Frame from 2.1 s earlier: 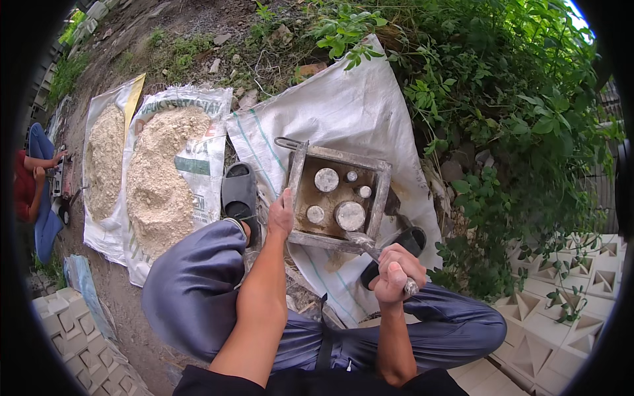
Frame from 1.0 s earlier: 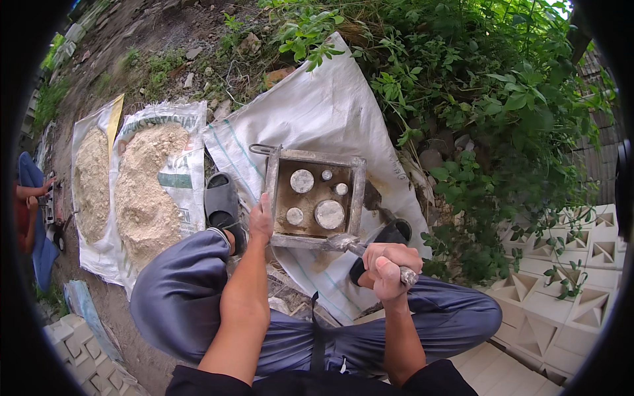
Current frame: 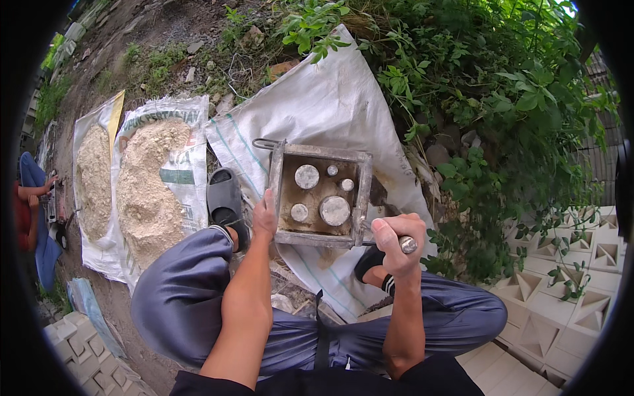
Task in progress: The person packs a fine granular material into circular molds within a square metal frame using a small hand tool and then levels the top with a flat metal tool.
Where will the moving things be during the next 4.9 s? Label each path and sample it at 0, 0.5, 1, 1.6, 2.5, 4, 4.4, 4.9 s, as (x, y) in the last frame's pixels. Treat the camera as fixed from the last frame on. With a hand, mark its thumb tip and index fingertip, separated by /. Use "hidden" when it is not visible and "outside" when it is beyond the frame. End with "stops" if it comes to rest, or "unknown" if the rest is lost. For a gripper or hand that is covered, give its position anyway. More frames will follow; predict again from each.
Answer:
metal hand tamper: (384, 236) (374, 241) (398, 223) (391, 193) (376, 201) (351, 195) (362, 206) (329, 197)
right hand: (375, 221)/(385, 242) (369, 227)/(374, 244) (392, 204)/(393, 228) (420, 158)/(406, 182) (407, 176)/(393, 201) (356, 185)/(353, 201) (365, 194)/(365, 210) (320, 198)/(329, 201)

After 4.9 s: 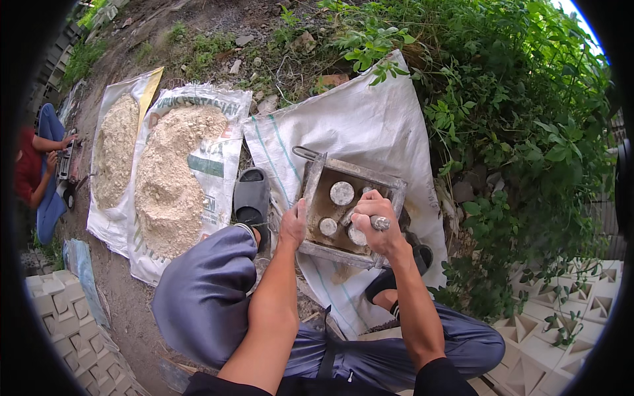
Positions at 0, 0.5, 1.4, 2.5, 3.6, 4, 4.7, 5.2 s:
metal hand tamper: (365, 219) (367, 218) (353, 226) (350, 225) (376, 229) (368, 233) (353, 217) (362, 225)
right hand: (356, 218)/(363, 223) (377, 200)/(367, 216) (367, 219)/(358, 237) (354, 208)/(348, 228) (389, 214)/(379, 235) (368, 214)/(357, 223) (352, 198)/(349, 213) (375, 208)/(363, 232)

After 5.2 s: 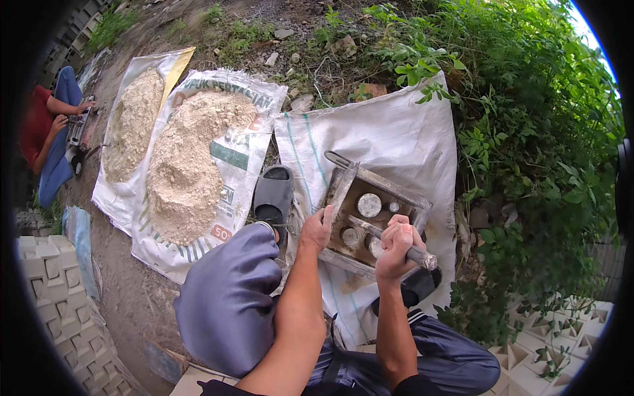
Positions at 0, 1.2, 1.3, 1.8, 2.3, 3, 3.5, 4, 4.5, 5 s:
metal hand tamper: (392, 241) (361, 239) (376, 237) (383, 231) (397, 237) (391, 229) (386, 228) (386, 233) (390, 229) (381, 234)
right hand: (408, 226)/(392, 247) (356, 227)/(357, 241) (379, 224)/(374, 241) (385, 218)/(380, 232) (397, 218)/(391, 235) (404, 210)/(391, 231) (395, 212)/(388, 233) (394, 217)/(389, 237) (403, 214)/(397, 235) (382, 221)/(383, 236)

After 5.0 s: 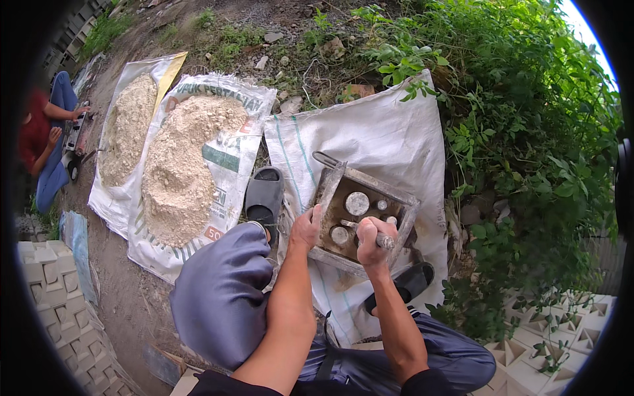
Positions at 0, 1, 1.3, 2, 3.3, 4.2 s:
metal hand tamper: (366, 233) (369, 215) (366, 201) (372, 227) (378, 196) (367, 238)
right hand: (366, 220)/(367, 234) (354, 198)/(359, 220) (354, 180)/(361, 206) (368, 211)/(369, 235) (369, 179)/(374, 202) (360, 227)/(361, 246)

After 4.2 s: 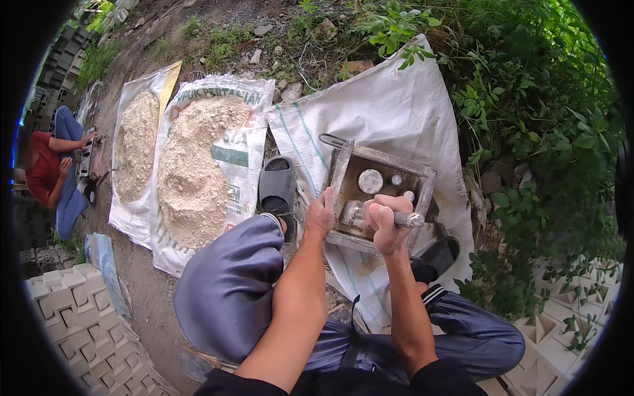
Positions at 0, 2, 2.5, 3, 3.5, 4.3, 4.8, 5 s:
metal hand tamper: (381, 217) (376, 186) (383, 169) (361, 172) (376, 188) (363, 199) (374, 223) (364, 234)
right hand: (372, 206)/(376, 226) (367, 177)/(370, 194) (365, 157)/(371, 167) (349, 169)/(359, 175) (366, 182)/(369, 191) (350, 188)/(359, 199) (355, 219)/(358, 225) (349, 234)/(354, 236)

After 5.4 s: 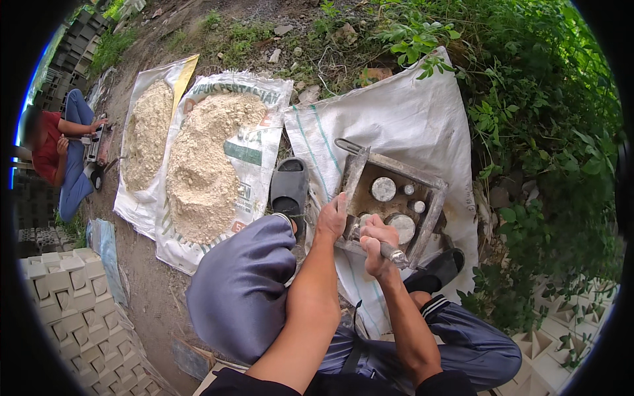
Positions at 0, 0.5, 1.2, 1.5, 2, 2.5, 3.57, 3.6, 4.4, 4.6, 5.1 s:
metal hand tamper: (377, 245) (384, 228) (387, 198) (399, 183) (383, 171) (387, 183) (386, 191) (393, 197) (384, 217) (374, 217) (369, 237)
right hand: (367, 240)/(372, 246) (374, 225)/(377, 231) (376, 193)/(381, 200) (379, 171)/(382, 180) (368, 164)/(376, 172) (378, 183)/(387, 188) (374, 189)/(382, 196) (377, 191)/(385, 198) (365, 210)/(368, 217) (365, 212)/(369, 220) (357, 237)/(363, 241)

